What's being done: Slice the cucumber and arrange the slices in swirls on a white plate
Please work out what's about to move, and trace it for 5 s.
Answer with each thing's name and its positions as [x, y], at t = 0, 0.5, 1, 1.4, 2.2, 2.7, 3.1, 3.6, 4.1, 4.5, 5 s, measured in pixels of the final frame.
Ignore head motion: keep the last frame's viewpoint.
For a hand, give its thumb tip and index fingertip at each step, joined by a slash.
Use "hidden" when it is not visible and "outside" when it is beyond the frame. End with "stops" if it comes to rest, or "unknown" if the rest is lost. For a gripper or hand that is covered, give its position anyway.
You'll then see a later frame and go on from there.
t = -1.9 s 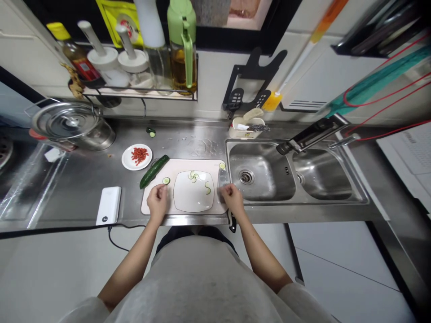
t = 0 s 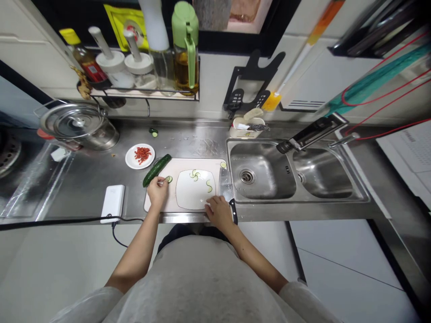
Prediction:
thin cucumber slice: [168, 179] [186, 187] [192, 192] [196, 195] [199, 210] [200, 210] [207, 197] [211, 186] stops
left hand: [166, 180]/[164, 180] [184, 188]/[180, 187] [187, 186]/[191, 194] [193, 195]/[194, 191] [199, 214]/[198, 210] [202, 212]/[199, 214] [207, 200]/[205, 200] [210, 187]/[208, 188] [209, 187]/[209, 185] [209, 188]/[208, 185] [207, 185]/[207, 185]
right hand: [207, 205]/[206, 203] [201, 194]/[199, 191] [196, 191]/[196, 192] [198, 195]/[197, 196] [199, 210]/[201, 212] [201, 209]/[203, 211] [209, 196]/[209, 198] [214, 184]/[214, 186] [214, 183]/[214, 183] [213, 189]/[213, 189] [212, 188]/[212, 189]

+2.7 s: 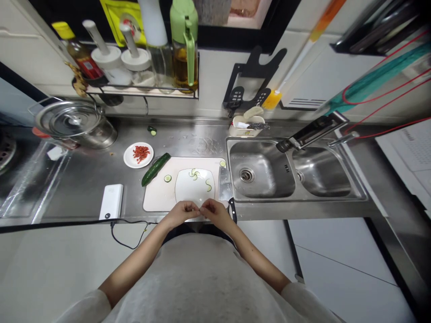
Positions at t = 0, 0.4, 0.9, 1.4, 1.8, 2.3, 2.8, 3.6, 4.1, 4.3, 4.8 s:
thin cucumber slice: [199, 210] [207, 196] [211, 185] [210, 184] [209, 185] [209, 185] [208, 184] stops
left hand: [202, 212]/[198, 214] [206, 199]/[205, 200] [209, 187]/[208, 187] [209, 186]/[208, 184] [209, 187]/[207, 184] [207, 184]/[206, 184] [205, 184]/[206, 183] [205, 184]/[207, 181] stops
right hand: [201, 208]/[203, 210] [209, 195]/[209, 197] [214, 183]/[213, 185] [214, 182]/[213, 182] [213, 188]/[213, 188] [212, 187]/[211, 188] [210, 186]/[210, 188] [211, 183]/[210, 182] stops

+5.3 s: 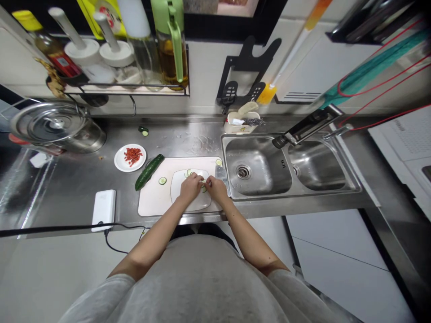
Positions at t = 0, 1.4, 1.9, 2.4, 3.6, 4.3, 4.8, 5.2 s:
left hand: [201, 182]/[203, 181] [202, 184]/[202, 186] [202, 184]/[202, 186] [202, 184]/[202, 186] [202, 184]/[202, 185] [182, 184]/[182, 183] [167, 198]/[166, 195] [157, 188]/[156, 185]
right hand: [206, 183]/[207, 183] [210, 184]/[212, 184] [208, 185]/[212, 185] [208, 185]/[212, 185] [211, 186]/[212, 186] [209, 199]/[207, 199] [185, 225]/[185, 226] [183, 227]/[184, 229]

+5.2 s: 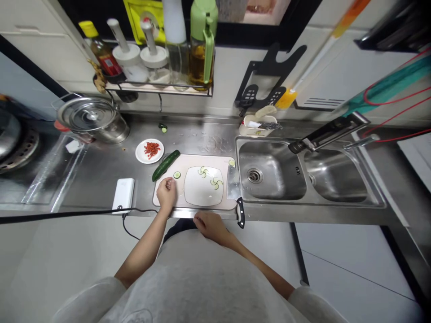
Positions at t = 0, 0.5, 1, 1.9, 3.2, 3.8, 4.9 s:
thin cucumber slice: [177, 174] [176, 175] [177, 175] [201, 204] [202, 204] [201, 195] [202, 194]
left hand: [173, 181]/[172, 178] [178, 176]/[174, 172] [176, 176]/[176, 174] [201, 204]/[197, 200] [203, 206]/[203, 201] [200, 199]/[202, 193] [199, 196]/[202, 193]
right hand: [196, 219]/[196, 222] [196, 220]/[196, 222] [195, 222]/[196, 223] [203, 205]/[200, 203] [205, 208]/[203, 208] [204, 199]/[203, 201] [204, 197]/[205, 199]

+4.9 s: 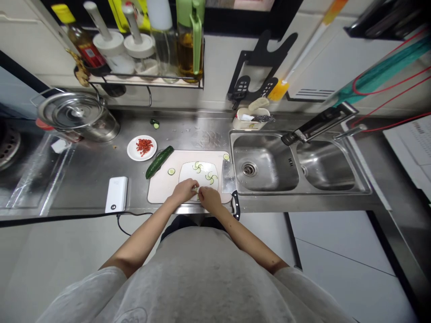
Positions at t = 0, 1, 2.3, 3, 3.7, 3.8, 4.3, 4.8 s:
thin cucumber slice: [171, 171] [171, 171] [171, 171] [171, 171] [171, 170] [172, 170] [192, 183] [197, 185]
left hand: [194, 191]/[197, 188] [196, 191]/[196, 186] [193, 189]/[194, 189] [169, 181]/[168, 180] [173, 173]/[171, 170] [173, 172]/[171, 170] [191, 181]/[187, 181] [195, 184]/[197, 181]
right hand: [200, 192]/[200, 194] [199, 194]/[199, 194] [200, 194]/[199, 193] [210, 213]/[207, 212] [209, 209]/[206, 205] [210, 209]/[206, 205] [199, 185]/[199, 180] [200, 186]/[199, 187]

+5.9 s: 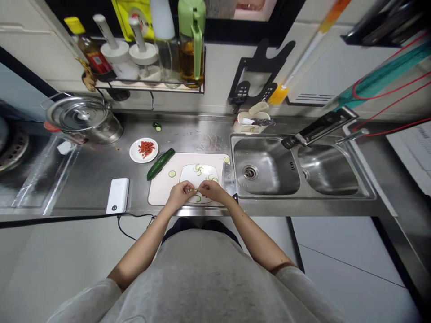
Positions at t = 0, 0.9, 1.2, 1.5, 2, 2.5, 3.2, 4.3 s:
right hand: [198, 188]/[200, 192] [199, 193]/[201, 193] [199, 193]/[202, 192] [200, 193]/[201, 191] [200, 192]/[201, 191] [202, 193]/[204, 191] [202, 193]/[205, 191] [204, 201]/[202, 198]

